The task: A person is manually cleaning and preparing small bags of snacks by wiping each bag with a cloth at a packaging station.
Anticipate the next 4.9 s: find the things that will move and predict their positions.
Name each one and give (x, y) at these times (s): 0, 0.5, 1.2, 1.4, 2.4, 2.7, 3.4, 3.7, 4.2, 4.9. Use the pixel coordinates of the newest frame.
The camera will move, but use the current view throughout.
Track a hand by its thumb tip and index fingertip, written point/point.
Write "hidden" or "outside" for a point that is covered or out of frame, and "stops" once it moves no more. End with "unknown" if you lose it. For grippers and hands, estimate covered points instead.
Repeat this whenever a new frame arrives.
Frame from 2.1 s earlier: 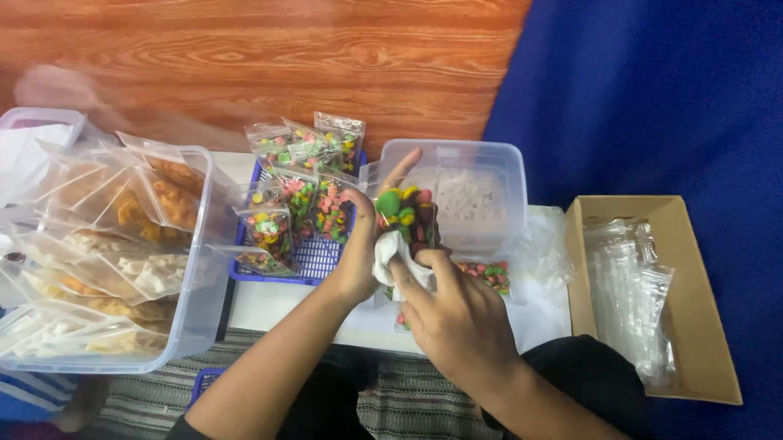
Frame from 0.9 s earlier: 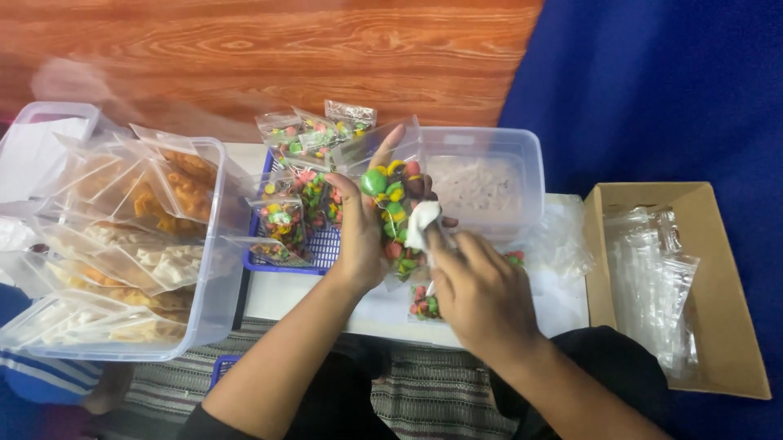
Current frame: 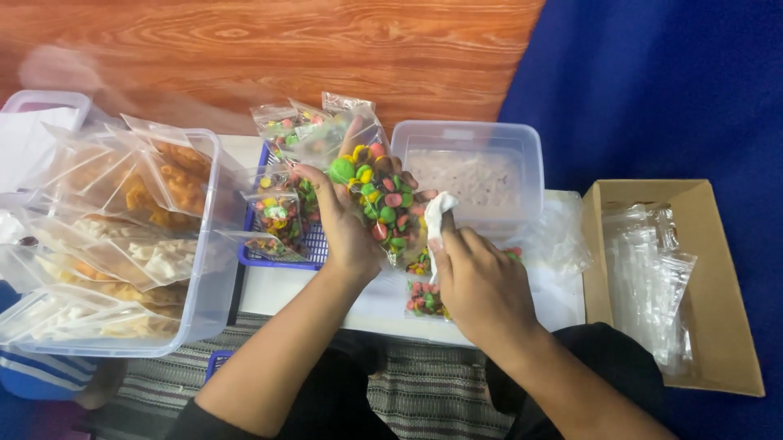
white wiping cloth: (438, 216) (431, 219) (405, 230) (414, 228) (433, 192) (436, 196) (475, 178) (468, 187) (467, 187) (436, 212)
small bag of colorful snacks: (379, 196) (381, 195) (383, 189) (380, 191) (409, 218) (419, 239) (431, 235) (426, 243) (425, 245) (413, 253)
left hand: (297, 166)/(363, 113) (309, 163)/(371, 117) (306, 164)/(375, 111) (306, 163)/(372, 113) (351, 167)/(429, 140) (370, 187)/(467, 164) (378, 195)/(484, 158) (414, 225)/(470, 198) (451, 247)/(472, 182) (419, 206)/(468, 177)
right hand: (436, 249)/(443, 215) (432, 254)/(436, 219) (426, 266)/(411, 236) (419, 264)/(416, 236) (438, 229)/(437, 193) (444, 238)/(443, 196) (474, 222)/(476, 181) (470, 225)/(475, 187) (472, 225)/(476, 182) (443, 252)/(438, 212)

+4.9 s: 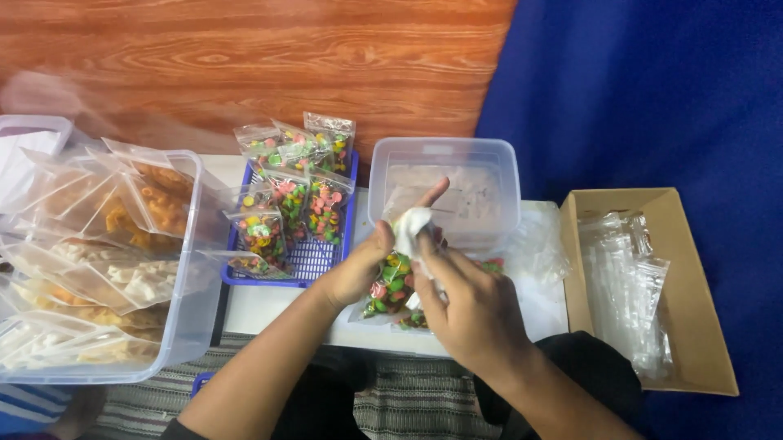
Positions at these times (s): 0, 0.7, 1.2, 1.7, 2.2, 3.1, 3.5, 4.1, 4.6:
white wiping cloth: (412, 229) (421, 233) (381, 272) (365, 300) (393, 242) (432, 225) (400, 252) (463, 239) (487, 233)
small bag of colorful snacks: (391, 269) (390, 253) (395, 239) (386, 231) (348, 212) (388, 237) (383, 252) (432, 252) (437, 249)
left hand: (393, 223)/(444, 194) (355, 201)/(435, 174) (339, 197)/(427, 166) (323, 185)/(406, 150) (263, 179)/(334, 126) (345, 189)/(428, 167) (350, 191)/(420, 175) (453, 275)/(426, 185) (449, 293)/(450, 238)
right hand: (420, 267)/(414, 229) (432, 275)/(428, 233) (398, 315)/(383, 275) (387, 332)/(366, 301) (408, 285)/(398, 236) (429, 264)/(431, 229) (415, 290)/(401, 253) (438, 229)/(438, 250) (466, 220)/(477, 258)

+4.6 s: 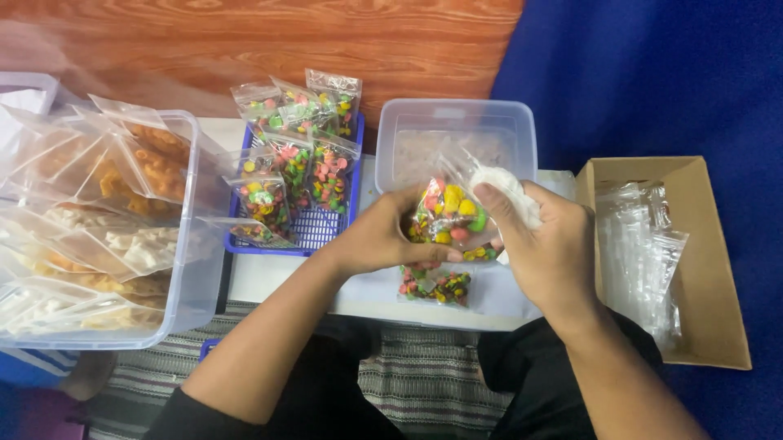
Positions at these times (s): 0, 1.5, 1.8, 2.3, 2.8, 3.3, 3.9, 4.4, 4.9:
white wiping cloth: (504, 196) (475, 185) (487, 183) (508, 207) (486, 197) (497, 205) (490, 197) (497, 231) (486, 230)
small bag of colorful snacks: (449, 214) (448, 241) (452, 240) (456, 243) (448, 235) (450, 230) (449, 223) (443, 228) (442, 225)
left hand: (462, 260)/(463, 202) (450, 286)/(437, 252) (449, 286)/(441, 246) (445, 296)/(439, 255) (445, 285)/(439, 241) (439, 270)/(433, 235) (448, 274)/(444, 231) (441, 276)/(432, 237) (442, 277)/(436, 233)
right hand: (482, 182)/(492, 223) (477, 197)/(478, 181) (485, 187)/(489, 210) (481, 179)/(514, 237) (474, 202)/(489, 229) (488, 215)/(500, 217) (479, 197)/(501, 238) (472, 200)/(513, 257) (484, 193)/(513, 253)

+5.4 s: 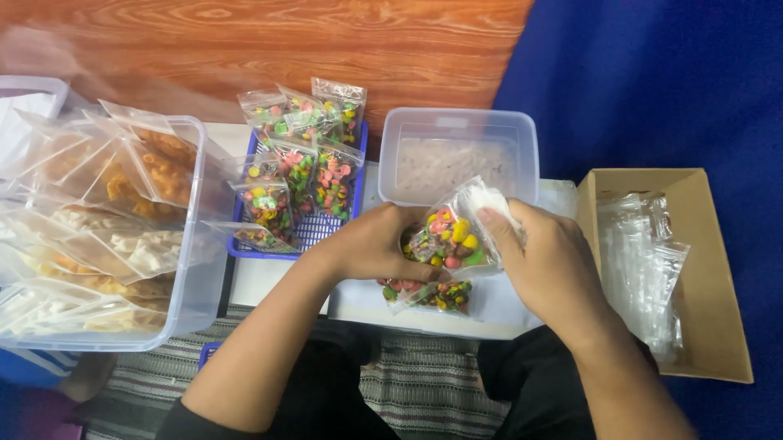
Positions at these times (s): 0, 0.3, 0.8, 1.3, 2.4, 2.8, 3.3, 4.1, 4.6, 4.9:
white wiping cloth: (492, 205) (485, 175) (446, 195) (457, 190) (499, 204) (459, 226) (421, 246) (444, 253) (468, 256) (452, 205)
small bag of colorful snacks: (448, 237) (435, 220) (417, 223) (424, 224) (418, 242) stops
small bag of colorful snacks: (257, 237) (257, 237) (257, 237) (257, 237) (257, 237) (257, 237) (254, 235) (387, 256) (410, 217) (402, 213)
left hand: (450, 284)/(448, 231) (448, 266)/(439, 166) (417, 255)/(433, 184) (431, 251)/(438, 199) (434, 275)/(440, 241) (377, 227)/(386, 196) (236, 233)/(254, 219) (392, 231)/(387, 232) (415, 194)/(434, 176) (393, 186)/(404, 154)
right hand: (487, 204)/(501, 234) (488, 214)/(487, 172) (421, 252)/(446, 200) (430, 241)/(453, 191) (489, 232)/(499, 188) (452, 258)/(455, 212) (416, 280)/(412, 232) (411, 277)/(421, 257) (439, 235)/(430, 209) (452, 228)/(448, 179)

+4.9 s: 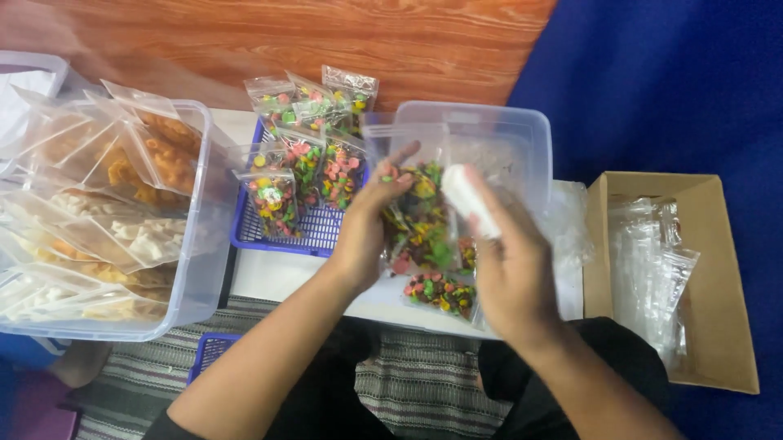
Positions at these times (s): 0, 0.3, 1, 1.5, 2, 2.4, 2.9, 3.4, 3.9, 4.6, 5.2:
white wiping cloth: (469, 199) (466, 176) (444, 182) (386, 235) (452, 259) (437, 278) (439, 271) (427, 270) (420, 216) (515, 193) (493, 182)
small bag of colorful snacks: (416, 205) (433, 258) (416, 231) (364, 186) (393, 251) (393, 231) (380, 235) (380, 235) (380, 235) (380, 235) hidden
small bag of colorful snacks: (274, 203) (274, 203) (274, 203) (274, 203) (274, 203) (274, 203) (277, 207) (279, 210) (387, 224) (461, 242) (449, 239)
left hand: (406, 177)/(417, 144) (413, 194)/(452, 178) (443, 212)/(440, 177) (333, 139)/(374, 116) (426, 252)/(424, 237) (403, 233)/(411, 207) (330, 176)/(306, 151) (265, 187)/(265, 186) (362, 179)/(359, 178) (494, 267)/(492, 245) (450, 275)/(470, 219)
right hand: (467, 223)/(466, 171) (415, 225)/(414, 158) (447, 197)/(449, 139) (385, 277)/(337, 247) (493, 269)/(439, 239) (476, 288)/(425, 263) (484, 289)/(425, 251) (478, 287)/(417, 251) (464, 254)/(413, 195) (510, 198)/(518, 149) (493, 194)/(494, 146)

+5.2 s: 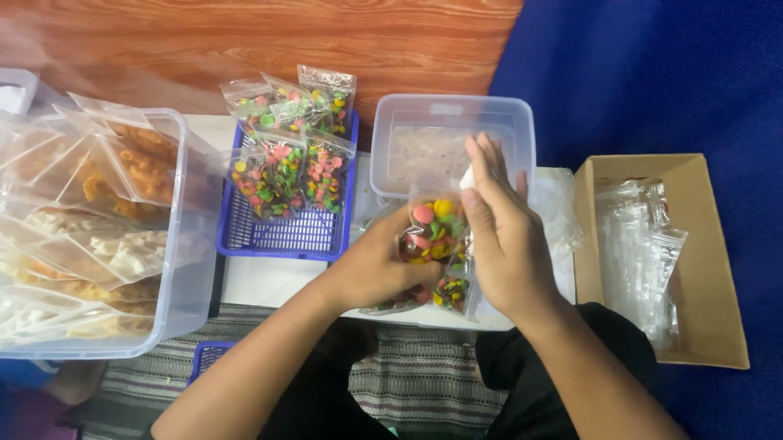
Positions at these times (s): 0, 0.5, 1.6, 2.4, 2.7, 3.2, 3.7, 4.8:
white wiping cloth: (470, 180) (430, 197) (443, 178) (375, 234) (430, 171) (434, 174) (419, 187) (391, 224)
small bag of colorful snacks: (431, 238) (408, 236) (420, 236) (406, 205) (424, 232) (431, 231) (427, 233) (409, 206)
left hand: (434, 274)/(452, 217) (420, 262)/(433, 220) (429, 280)/(437, 226) (354, 158)/(406, 131) (364, 161)/(419, 131) (379, 176)/(437, 137) (351, 175)/(427, 142) (384, 170)/(395, 127)
right hand: (471, 192)/(469, 142) (432, 212)/(439, 160) (444, 194)/(458, 128) (416, 245)/(376, 219) (447, 196)/(442, 153) (451, 199)/(444, 156) (449, 216)/(434, 168) (423, 237)/(397, 202)

